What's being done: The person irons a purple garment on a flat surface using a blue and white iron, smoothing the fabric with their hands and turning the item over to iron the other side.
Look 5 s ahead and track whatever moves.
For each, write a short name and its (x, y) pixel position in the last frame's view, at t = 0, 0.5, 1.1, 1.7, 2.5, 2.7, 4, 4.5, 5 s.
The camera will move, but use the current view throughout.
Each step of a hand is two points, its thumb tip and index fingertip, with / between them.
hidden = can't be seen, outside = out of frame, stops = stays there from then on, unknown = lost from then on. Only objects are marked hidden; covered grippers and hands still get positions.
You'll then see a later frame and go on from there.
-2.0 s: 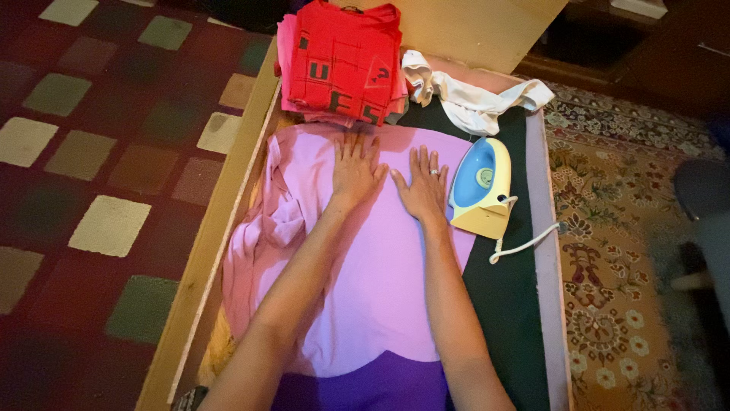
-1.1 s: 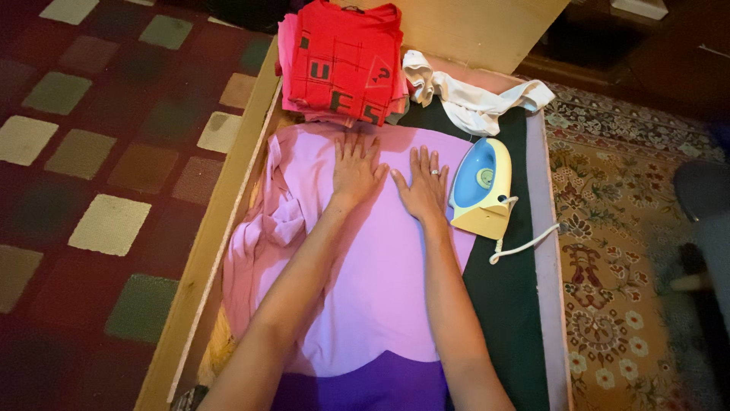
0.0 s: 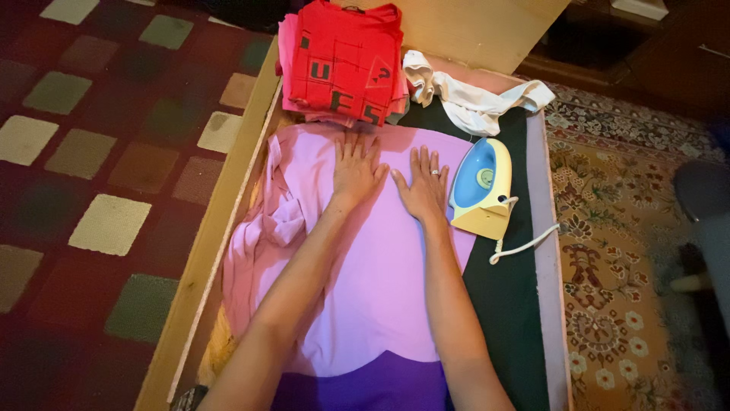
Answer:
blue and white iron: (481, 186) (481, 186) (481, 186) (481, 186) (477, 185) (476, 188) (403, 180) (364, 220) (384, 258)
left hand: (387, 166)/(375, 137) (387, 167)/(375, 138) (386, 167)/(375, 138) (386, 167)/(374, 137) (386, 168)/(374, 139) (386, 167)/(374, 138) (329, 180)/(312, 151) (304, 174)/(301, 155) (298, 172)/(296, 150)
right hand: (393, 172)/(416, 149) (394, 172)/(415, 149) (393, 172)/(416, 149) (392, 173)/(415, 149) (461, 176)/(493, 149) (478, 182)/(506, 155) (407, 166)/(415, 144) (364, 210)/(367, 180) (380, 251)/(381, 224)

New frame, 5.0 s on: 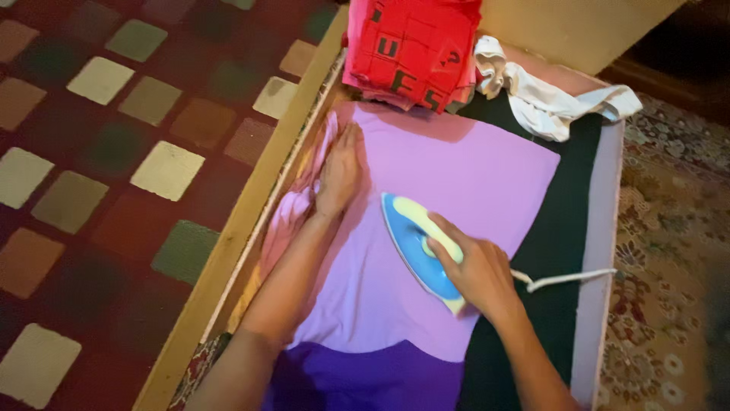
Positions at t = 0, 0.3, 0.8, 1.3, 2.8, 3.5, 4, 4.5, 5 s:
blue and white iron: (425, 249) (409, 162) (514, 238) (506, 208) (437, 309) (453, 289) (499, 264) (521, 183) (489, 163)
left hand: (353, 147)/(354, 124) (360, 146)/(357, 120) (374, 165)/(371, 137) (432, 152)/(429, 118) (417, 188)/(410, 157) (407, 164)/(399, 144) (435, 229)/(425, 182) (437, 231)/(429, 186) (433, 224)/(424, 182)
right hand: (429, 245)/(433, 216) (417, 149)/(425, 127) (526, 218)/(541, 205) (521, 187)/(538, 169) (454, 304)/(462, 265) (471, 287)/(479, 251) (518, 253)/(538, 230) (537, 159)/(555, 144) (503, 141)/(517, 126)

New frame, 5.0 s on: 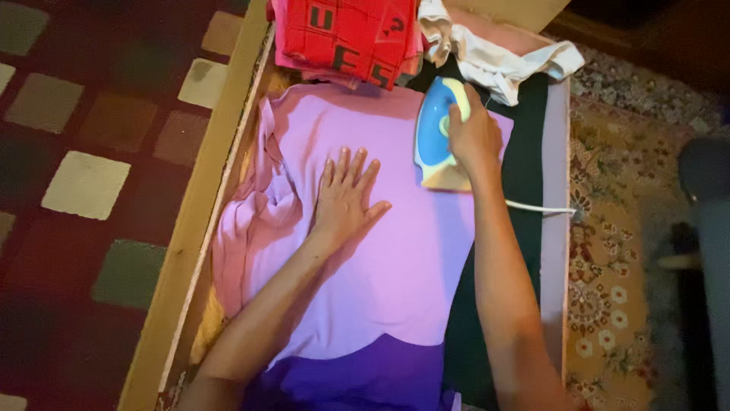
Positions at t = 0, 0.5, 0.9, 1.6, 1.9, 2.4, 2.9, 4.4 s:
blue and white iron: (443, 132) (414, 169) (446, 234) (456, 270) (465, 157) (371, 209) (366, 212) (501, 163)
left hand: (388, 205)/(375, 161) (378, 196)/(365, 156) (375, 196)/(362, 153) (377, 201)/(363, 158) (378, 199)/(365, 157) (312, 140)/(285, 111) (305, 147)/(283, 114) (418, 262)/(407, 212)
right hand: (453, 111)/(467, 92) (421, 149)/(436, 123) (456, 226)/(473, 199) (474, 254)/(495, 226) (478, 135)/(492, 116) (376, 202)/(380, 165) (372, 211)/(363, 176) (512, 142)/(530, 118)

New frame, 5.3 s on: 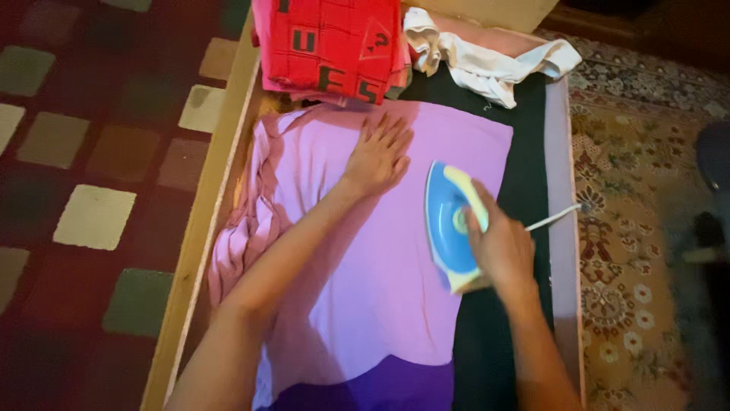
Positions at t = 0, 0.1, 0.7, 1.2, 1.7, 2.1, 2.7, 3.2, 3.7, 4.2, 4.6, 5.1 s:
blue and white iron: (457, 225) (456, 190) (483, 230) (487, 255) (479, 272) (418, 235) (363, 225) (446, 199) (432, 304) (458, 261) (427, 197) (452, 282)
left hand: (405, 161)/(407, 132) (411, 153)/(412, 123) (420, 165)/(410, 125) (427, 242)/(418, 197) (427, 340)/(424, 259) (414, 376)/(428, 330) (291, 237)/(285, 220) (341, 269)/(327, 221) (343, 260)/(347, 216) (374, 325)/(355, 235) (371, 330)/(339, 233) (383, 297)/(354, 219)
right hand: (467, 212)/(476, 182) (466, 175)/(476, 145) (500, 216)/(520, 188) (502, 234)/(524, 207) (486, 251)/(508, 222) (420, 216)/(431, 180) (367, 212)/(366, 173) (450, 190)/(456, 155) (446, 308)/(446, 265) (466, 253)/(477, 212) (435, 190)/(442, 153) (466, 273)/(479, 236)

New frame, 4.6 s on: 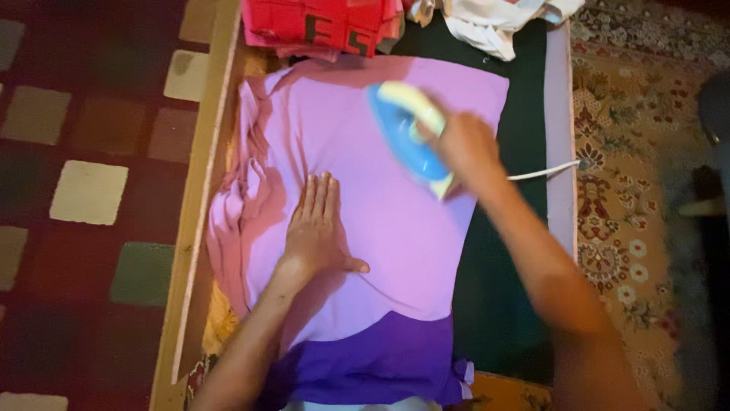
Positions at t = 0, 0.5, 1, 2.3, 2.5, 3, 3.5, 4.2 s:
blue and white iron: (412, 135) (440, 215) (471, 143) (526, 102) (540, 82) outside outside outside
light and dark purple garment: (363, 228) (363, 228) (363, 228) (363, 228) (363, 228) (362, 215) (361, 213) (391, 221)
left hand: (364, 272)/(328, 180) (374, 241)/(342, 166) (365, 111)/(340, 64) (399, 171)/(379, 121) (449, 248)/(430, 190) (452, 282)/(447, 255) (449, 288)/(445, 267) (499, 300)/(497, 291)
right hand: (421, 131)/(426, 92) (453, 209)/(465, 173) (485, 120)/(504, 95) (531, 117)/(545, 90) (548, 74)/(551, 78) outside outside (572, 81)/(559, 42)

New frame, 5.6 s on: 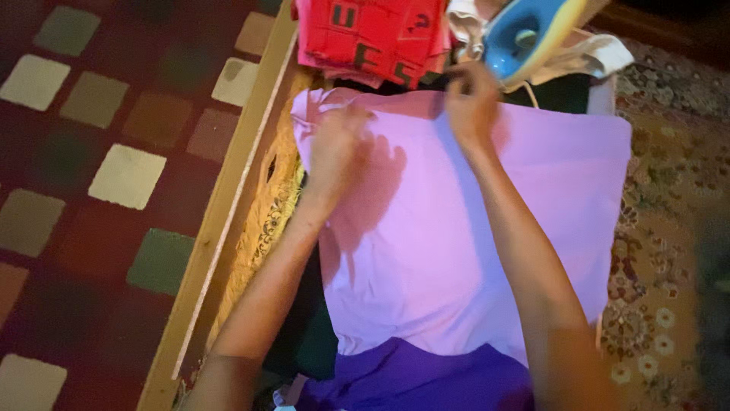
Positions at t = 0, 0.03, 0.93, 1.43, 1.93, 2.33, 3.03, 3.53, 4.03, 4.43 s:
blue and white iron: (529, 39) (529, 39) (600, 43) (442, 241) (472, 118) (601, 76) (465, 212) (415, 148) (363, 152) (367, 224)
light and dark purple garment: (451, 251) (453, 249) (443, 233) (433, 245) (442, 245) (451, 247) (434, 246) (423, 249) (423, 243) (424, 239)
left hand: (361, 134)/(371, 117) (375, 141)/(386, 127) (342, 228)/(310, 198) (340, 219)/(335, 186) (399, 190)/(399, 151) (453, 160)/(461, 139) (396, 140)/(411, 120) (328, 127)/(319, 93) (301, 204)/(283, 185) (293, 203)/(288, 192)
right hand: (455, 90)/(449, 76) (463, 85)/(460, 70) (602, 51)/outside (449, 234)/(446, 197) (471, 96)/(481, 70) (642, 64)/(664, 24) (478, 223)/(492, 180) (424, 139)/(435, 115) (375, 150)/(379, 116) (389, 233)/(393, 197)

